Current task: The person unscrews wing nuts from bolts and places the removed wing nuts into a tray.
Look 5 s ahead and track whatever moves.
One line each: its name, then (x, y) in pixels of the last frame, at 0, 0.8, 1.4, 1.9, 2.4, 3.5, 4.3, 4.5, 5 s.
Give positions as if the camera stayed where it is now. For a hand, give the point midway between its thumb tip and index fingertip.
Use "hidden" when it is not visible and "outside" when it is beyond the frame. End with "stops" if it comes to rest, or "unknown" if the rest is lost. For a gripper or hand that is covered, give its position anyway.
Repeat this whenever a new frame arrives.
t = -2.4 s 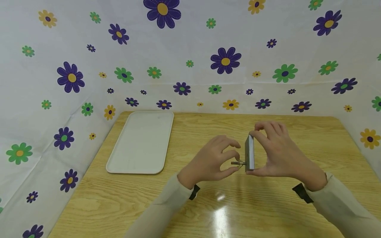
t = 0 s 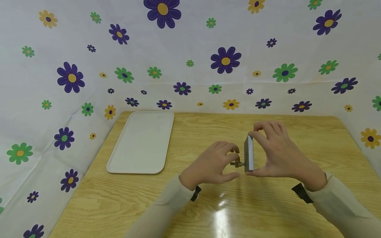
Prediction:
left hand: (230, 164) (231, 163) (230, 162) (229, 156) (231, 163) (229, 158) (231, 163) (233, 162) (229, 157)

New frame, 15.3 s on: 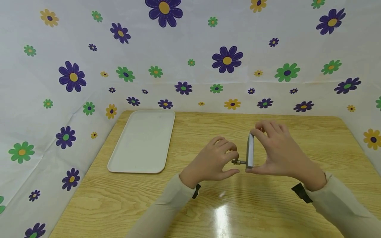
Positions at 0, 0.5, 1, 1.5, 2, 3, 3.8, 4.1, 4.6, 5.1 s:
gray metal plate with bolt: (250, 151) (249, 154) (247, 159) stops
metal wing nut: (236, 162) (236, 165) (235, 171) (234, 171) (235, 168) stops
left hand: (228, 162) (227, 164) (225, 160) (223, 156) (227, 166) (227, 167) (225, 159) (227, 163) (227, 167) (226, 159)
right hand: (238, 150) (237, 153) (234, 158) stops

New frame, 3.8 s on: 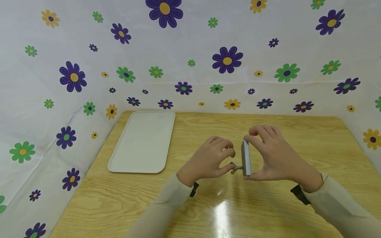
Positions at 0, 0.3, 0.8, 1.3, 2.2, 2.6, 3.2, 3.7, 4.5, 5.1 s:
left hand: (225, 159) (227, 163) (227, 166) (226, 159) (227, 164) (226, 158) (227, 166) (226, 157) (227, 160) (224, 158)

